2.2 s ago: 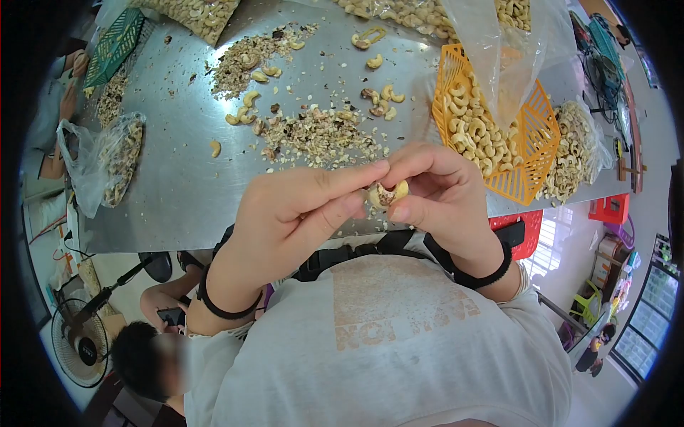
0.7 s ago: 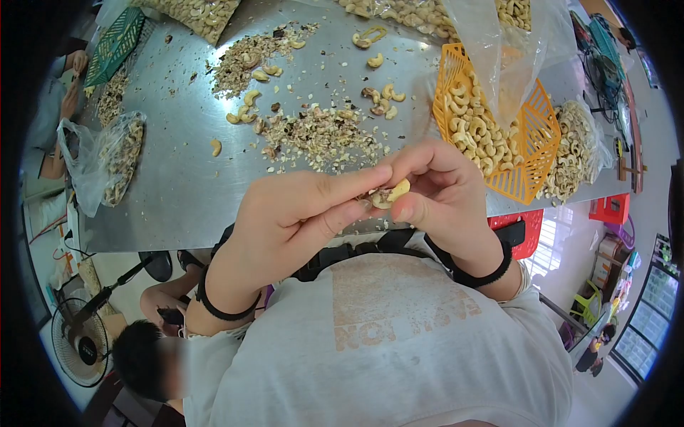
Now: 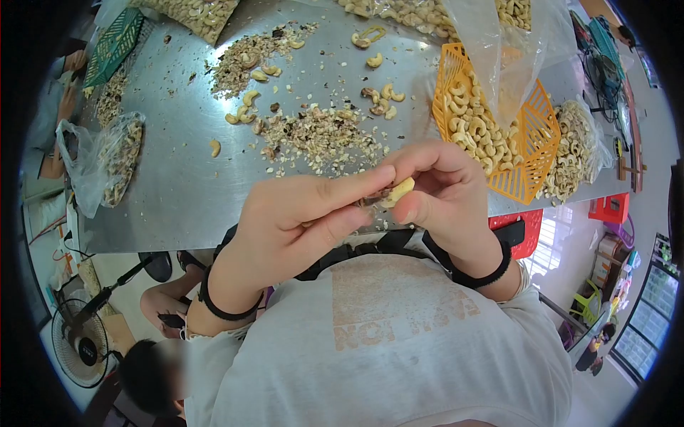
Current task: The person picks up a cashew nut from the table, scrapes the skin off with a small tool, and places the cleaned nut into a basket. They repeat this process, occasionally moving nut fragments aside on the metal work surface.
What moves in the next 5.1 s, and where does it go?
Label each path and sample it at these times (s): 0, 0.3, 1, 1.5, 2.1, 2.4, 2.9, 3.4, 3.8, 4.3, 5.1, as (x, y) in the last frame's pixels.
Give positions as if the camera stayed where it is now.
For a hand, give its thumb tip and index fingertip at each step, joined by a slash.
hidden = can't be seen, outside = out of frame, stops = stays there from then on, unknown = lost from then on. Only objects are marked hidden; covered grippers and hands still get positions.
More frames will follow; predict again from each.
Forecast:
small wooden-handled scraping knife: (366, 201) (362, 209) (364, 188) (373, 199) (329, 171) (324, 168) (349, 174) (361, 197) (375, 192) (370, 187) (372, 181)
cashew nut with brown skin patches: (397, 193) (396, 191) (397, 191) (399, 192) (382, 195) (372, 186) (383, 180) (390, 183) stops
left hand: (356, 221)/(378, 175) (364, 224)/(386, 170) (352, 201)/(375, 159) (355, 206)/(389, 165) (361, 185)/(364, 147) (353, 181)/(354, 147) (348, 190)/(359, 150) (358, 215)/(379, 156) (355, 197)/(385, 156) stops
right hand: (392, 211)/(396, 175) (396, 209)/(396, 176) (390, 218)/(405, 163) (382, 219)/(404, 175) (356, 216)/(380, 176) (376, 205)/(379, 164) (386, 212)/(380, 162) (384, 214)/(393, 165) (381, 210)/(394, 160) (383, 211)/(395, 159) (374, 211)/(392, 161)

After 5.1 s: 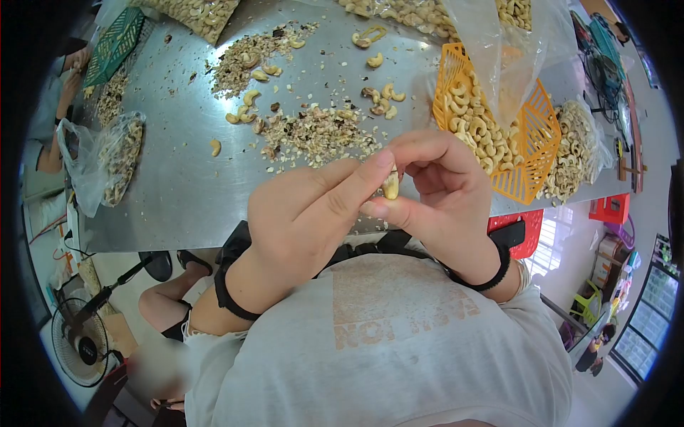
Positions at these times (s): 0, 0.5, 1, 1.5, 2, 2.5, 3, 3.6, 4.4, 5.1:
small wooden-handled scraping knife: (372, 181) (373, 178) (378, 187) (361, 186) (360, 181) (357, 191) (354, 201) (370, 178) (365, 190) (358, 185)
cashew nut with brown skin patches: (391, 184) (392, 175) (395, 179) (392, 176) (393, 183) (391, 193) (389, 197) (390, 188) (383, 192) (386, 167)
left hand: (356, 199)/(381, 155) (358, 193)/(378, 149) (364, 192)/(392, 155) (360, 198)/(386, 148) (355, 192)/(381, 152) (348, 199)/(379, 164) (356, 216)/(378, 149) (344, 197)/(368, 152) (344, 208)/(375, 156) (358, 196)/(378, 142)
right hand: (374, 211)/(391, 160) (384, 202)/(396, 151) (381, 207)/(398, 158) (391, 207)/(391, 155) (400, 206)/(387, 164) (394, 216)/(386, 171) (377, 229)/(389, 174) (371, 220)/(390, 172) (368, 220)/(386, 180) (394, 189)/(389, 149)

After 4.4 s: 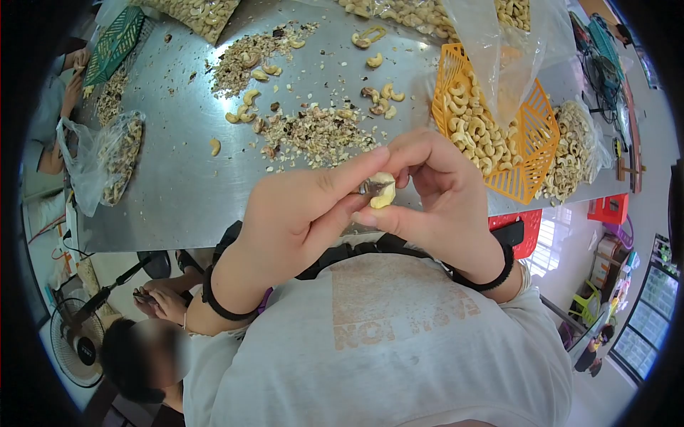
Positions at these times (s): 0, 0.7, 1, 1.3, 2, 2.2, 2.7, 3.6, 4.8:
small wooden-handled scraping knife: (366, 188) (359, 183) (353, 164) (366, 176) (372, 171) (356, 172) (357, 158) (312, 144) (217, 156)
cashew nut with brown skin patches: (384, 190) (386, 165) (392, 162) (393, 161) (390, 165) (393, 158) (389, 161) (535, 113) hidden
left hand: (345, 206)/(375, 154) (359, 194)/(378, 141) (345, 186)/(365, 138) (362, 193)/(380, 141) (358, 181)/(381, 136) (357, 180)/(375, 138) (355, 172)/(372, 141) (326, 147)/(335, 128) (235, 148)/(244, 142)
right hand: (369, 218)/(387, 178) (395, 187)/(389, 148) (407, 167)/(395, 146) (407, 168)/(402, 153) (389, 189)/(404, 165) (403, 168)/(406, 156) (415, 147)/(397, 155) (541, 127)/(541, 120) (517, 134)/(518, 121)

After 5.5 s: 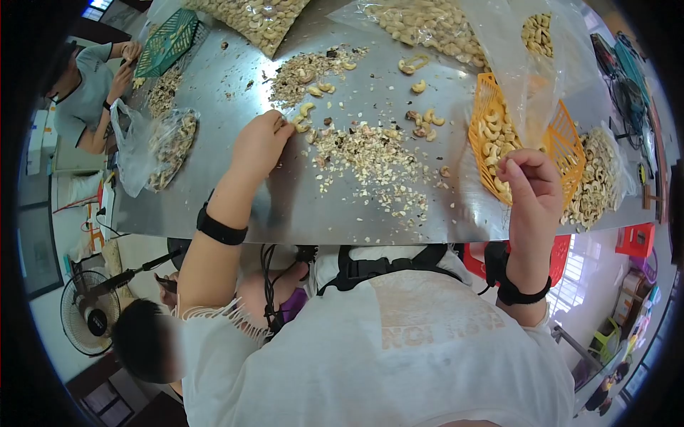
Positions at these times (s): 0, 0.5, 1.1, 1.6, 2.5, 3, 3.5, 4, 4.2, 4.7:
small wooden-handled scraping knife: (279, 126) (322, 152) (385, 172) (407, 197) (404, 201) (407, 202) (409, 200) stops
pale cashew nut: (291, 125) (357, 162) (420, 189) (430, 183) (436, 188) (435, 189) (431, 190) (435, 188) (435, 190) (427, 194)
left hand: (289, 127)/(279, 122) (344, 152)/(347, 156) (385, 176)/(396, 168) (403, 211)/(416, 163) (395, 213)/(410, 184) (401, 217)/(423, 175) (397, 205)/(424, 172) (408, 214)/(427, 172) (407, 217)/(427, 175) (399, 206)/(420, 173)
right hand: (509, 166)/(514, 156) (429, 186)/(431, 169) (430, 194)/(434, 181) (438, 201)/(458, 188) (449, 197)/(452, 182) (451, 198)/(452, 182) (444, 201)/(448, 185) (451, 194)/(452, 182) (451, 198)/(451, 185) (441, 201)/(447, 188)

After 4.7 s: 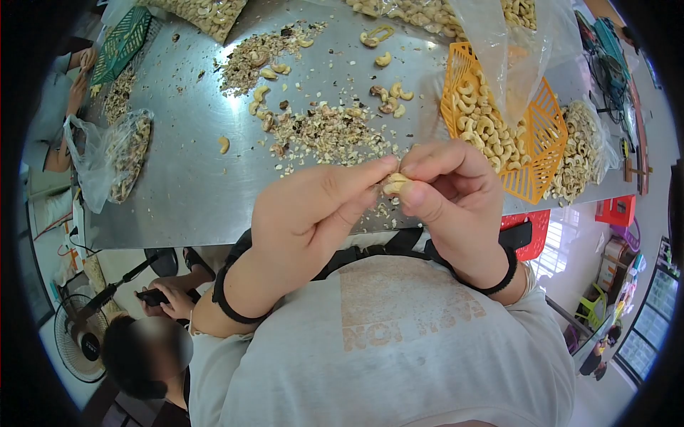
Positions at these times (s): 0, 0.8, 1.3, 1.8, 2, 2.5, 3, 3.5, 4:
small wooden-handled scraping knife: (377, 188) (376, 190) (375, 191) (376, 185) (376, 183) (376, 190) (378, 185) (376, 181) (341, 167)
pale cashew nut: (397, 185) (395, 187) (401, 181) (399, 181) (396, 179) (398, 180) (397, 185) (399, 172) (385, 174)
left hand: (363, 200)/(386, 159) (365, 193)/(387, 158) (372, 207)/(392, 162) (372, 200)/(399, 160) (366, 202)/(385, 161) (364, 200)/(387, 159) (369, 199)/(389, 164) (365, 195)/(383, 151) (356, 167)/(368, 159)
right hand: (414, 194)/(420, 177) (408, 196)/(421, 181) (417, 195)/(426, 179) (410, 191)/(419, 176) (418, 190)/(421, 174) (419, 188)/(425, 176) (422, 188)/(425, 175) (423, 175)/(419, 158) (401, 195)/(408, 175)

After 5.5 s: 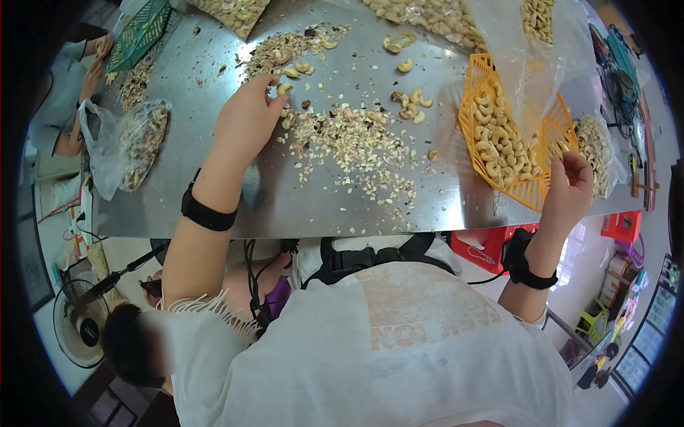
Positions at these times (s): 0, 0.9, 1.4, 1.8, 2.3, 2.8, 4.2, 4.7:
small wooden-handled scraping knife: (271, 92) (327, 150) (375, 174) (392, 181) (362, 172) (326, 144) (283, 113) (356, 150)
pale cashew nut: (283, 89) (385, 148) (430, 172) (434, 172) (429, 180) (463, 151) hidden hidden
left hand: (283, 98)/(274, 83) (361, 168)/(361, 142) (387, 189)/(402, 146) (399, 192)/(421, 151) (394, 185)/(394, 166) (356, 153)/(355, 137) (302, 111)/(294, 108) (386, 166)/(385, 158)
right hand: (559, 159)/(564, 156) (455, 179)/(463, 148) (430, 190)/(425, 168) (434, 194)/(437, 171) (413, 201)/(420, 179) (458, 168)/(469, 143) (453, 166)/(459, 148) (396, 185)/(394, 160)

